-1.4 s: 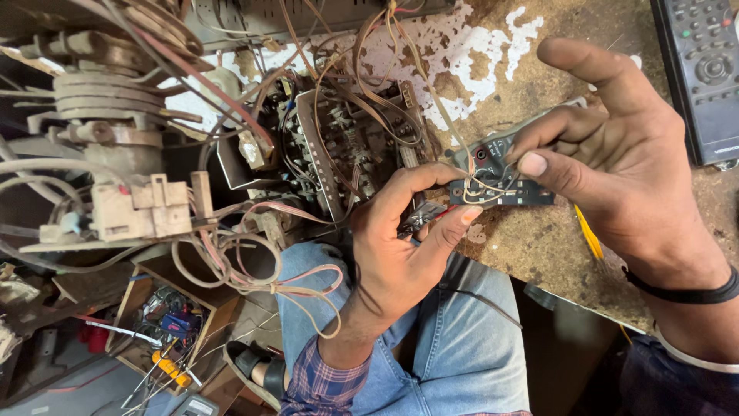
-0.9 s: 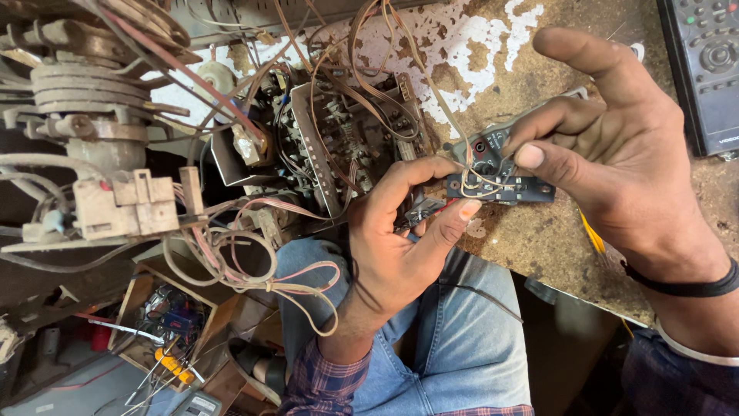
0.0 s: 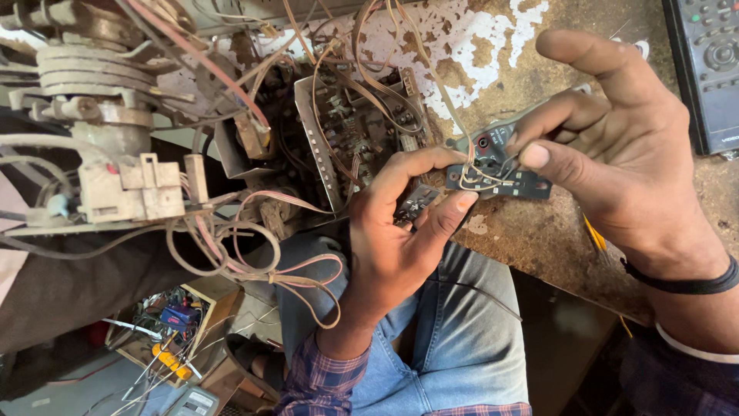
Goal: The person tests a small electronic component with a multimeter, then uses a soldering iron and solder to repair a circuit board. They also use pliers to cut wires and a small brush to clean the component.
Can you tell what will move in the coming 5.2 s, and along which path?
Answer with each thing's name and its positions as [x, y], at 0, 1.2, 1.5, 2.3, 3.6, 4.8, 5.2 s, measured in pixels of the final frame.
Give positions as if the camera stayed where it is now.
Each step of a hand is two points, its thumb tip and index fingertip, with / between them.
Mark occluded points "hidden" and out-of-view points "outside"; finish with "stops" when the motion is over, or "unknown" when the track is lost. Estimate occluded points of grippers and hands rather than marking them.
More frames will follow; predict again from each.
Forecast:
right hand: [528, 154]/[551, 49] [525, 152]/[547, 47] [528, 151]/[547, 47] [531, 149]/[548, 48] [539, 174]/[546, 49] [527, 177]/[552, 47] [561, 200]/[557, 49]

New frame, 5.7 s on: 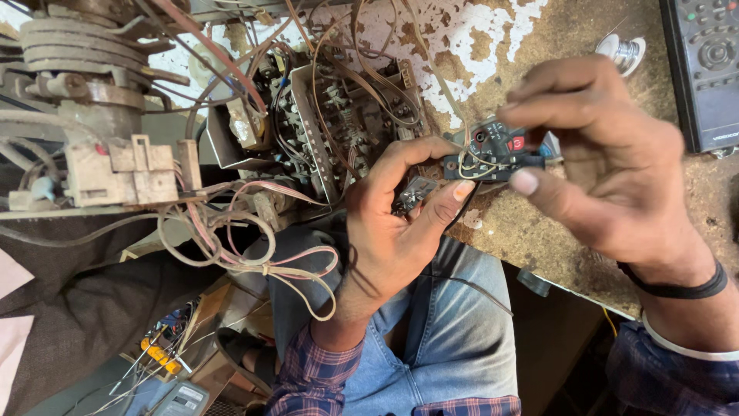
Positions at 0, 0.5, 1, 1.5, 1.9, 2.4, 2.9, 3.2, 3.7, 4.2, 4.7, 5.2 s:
black socket strip with beige wires: [493, 169] [495, 169] [495, 167] [486, 162] [488, 162] [478, 162] [478, 163] [484, 163] [492, 162] [489, 163] [500, 167] [504, 172]
left hand: [466, 189]/[449, 152] [468, 190]/[452, 153] [464, 187]/[450, 155] [455, 176]/[446, 151] [463, 180]/[444, 150] [466, 183]/[451, 148] [467, 181]/[455, 155] [469, 181]/[457, 156] [464, 180]/[448, 154] [466, 181]/[451, 155] [468, 182]/[456, 157] [459, 184]/[454, 159]
right hand: [519, 184]/[514, 118] [518, 154]/[524, 141] [561, 135]/[548, 120] [528, 156]/[514, 141] [527, 160]/[512, 138] [498, 169]/[494, 159] [500, 183]/[488, 173] [501, 182]/[503, 183] [519, 170]/[527, 140] [499, 174]/[510, 156] [537, 139]/[531, 129] [546, 127]/[537, 114]

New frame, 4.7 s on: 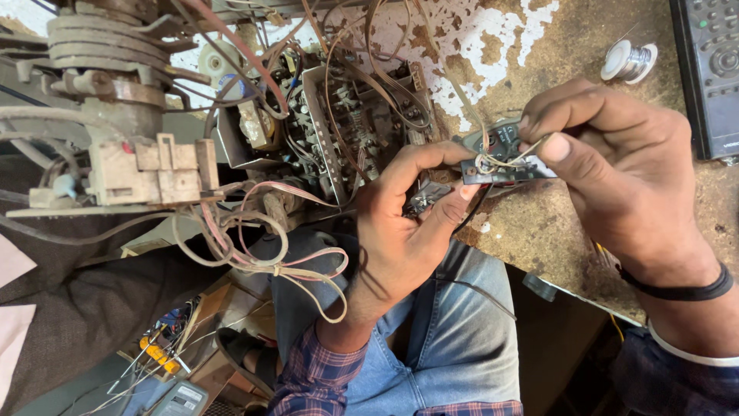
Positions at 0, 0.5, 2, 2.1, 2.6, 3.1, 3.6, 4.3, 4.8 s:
left hand: [476, 186]/[464, 161] [467, 187]/[462, 162] [461, 182]/[458, 155] [459, 181]/[459, 155] [460, 183]/[461, 158] [461, 181]/[461, 155] [455, 189]/[460, 156] [460, 185]/[463, 153] [453, 188]/[462, 153]
right hand: [546, 143]/[541, 134] [555, 132]/[547, 119] [525, 182]/[533, 144] [529, 168]/[536, 146] [548, 138]/[549, 127] [557, 170]/[563, 140] [510, 220]/[493, 181] [524, 223]/[505, 196] [524, 218]/[504, 188]

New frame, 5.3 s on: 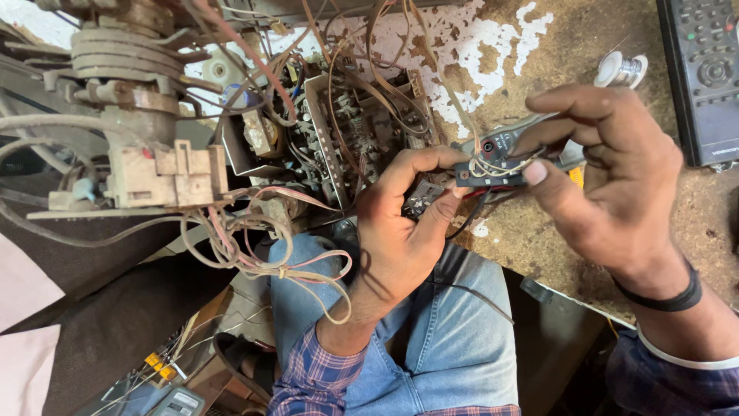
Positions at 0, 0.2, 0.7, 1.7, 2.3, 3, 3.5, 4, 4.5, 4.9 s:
black socket strip with beige wires: [500, 173] [497, 173] [493, 166] [499, 179] [493, 192] [491, 183] [489, 194] [497, 187] [493, 186] [486, 187]
black three-jack RCA socket strip: [423, 199] [427, 197] [434, 208] [463, 219] [430, 220] [438, 216] [440, 221] [446, 231] [437, 220] [433, 214]
left hand: [460, 186]/[458, 160] [465, 185]/[460, 158] [466, 189]/[451, 163] [469, 178]/[465, 162] [454, 183]/[446, 168] [471, 187]/[463, 172] [498, 208]/[483, 180] [489, 194]/[478, 175] [485, 191]/[469, 164] [476, 183]/[466, 166]
right hand: [533, 155]/[549, 106] [532, 160]/[522, 132] [517, 169]/[515, 148] [510, 163]/[516, 140] [512, 152]/[512, 143] [491, 189]/[500, 169] [509, 181]/[517, 185] [526, 159]/[539, 164] [513, 188]/[518, 162] [503, 176]/[514, 171]

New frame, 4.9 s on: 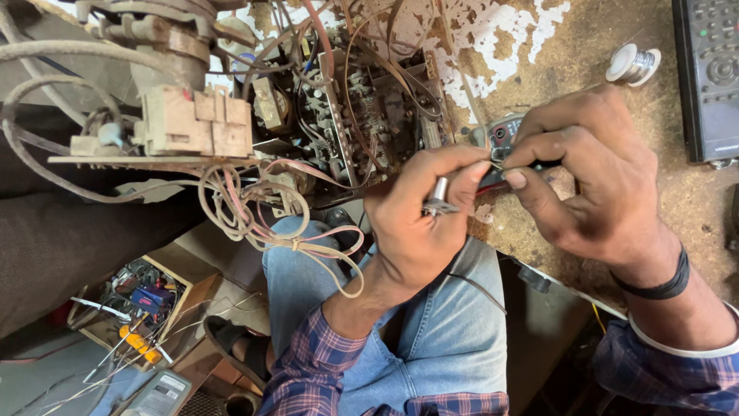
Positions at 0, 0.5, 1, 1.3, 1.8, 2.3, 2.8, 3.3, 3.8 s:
black socket strip with beige wires: [497, 172] [493, 176] [521, 152] [531, 134] [522, 145] stops
black three-jack RCA socket strip: [439, 200] [428, 194] [409, 195] [420, 194] [496, 175] [502, 223] [469, 361] outside [382, 307]
left hand: [483, 170]/[474, 153] [466, 165]/[455, 156] [447, 161]/[446, 153] [462, 177]/[429, 153] [480, 194]/[464, 155] [473, 215]/[481, 191] [458, 385]/[471, 346] outside [379, 319]/[383, 293]
right hand: [509, 165]/[521, 160] [504, 170]/[511, 163] [523, 139]/[533, 141] [531, 129]/[549, 124] [577, 143]/[577, 119] [544, 213]/[539, 180] [523, 368]/[518, 344] outside/[499, 389] [532, 358]/[545, 335]

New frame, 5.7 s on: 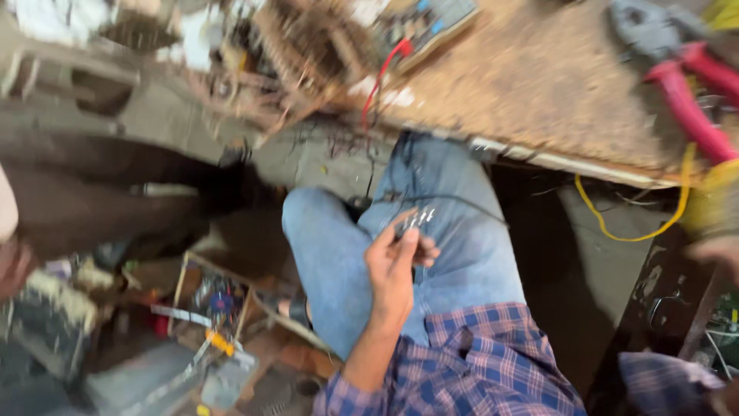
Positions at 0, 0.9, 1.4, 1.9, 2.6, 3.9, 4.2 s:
black three-jack RCA socket strip: [416, 220] [391, 205] [374, 211] [360, 222] [376, 221] [498, 46] [457, 34]
round yellow flux tin: [716, 202] [418, 262] [404, 263] [384, 266] [398, 265] [530, 97] [505, 83]
small yellow-handled brush: hidden [490, 250] [469, 267] [457, 268] [444, 262] [600, 132] [592, 108]
left hand: [414, 232]/[417, 213] [379, 225]/[392, 208] [361, 230]/[374, 210] [345, 243]/[365, 221] [362, 241]/[382, 219] [492, 51]/[504, 39] [462, 45]/[451, 16]
right hand: [638, 236]/[718, 177] [476, 248]/[465, 225] [476, 268]/[479, 243] [472, 260]/[480, 247] [452, 260]/[456, 255] [605, 116]/[596, 105] [577, 93]/[578, 82]

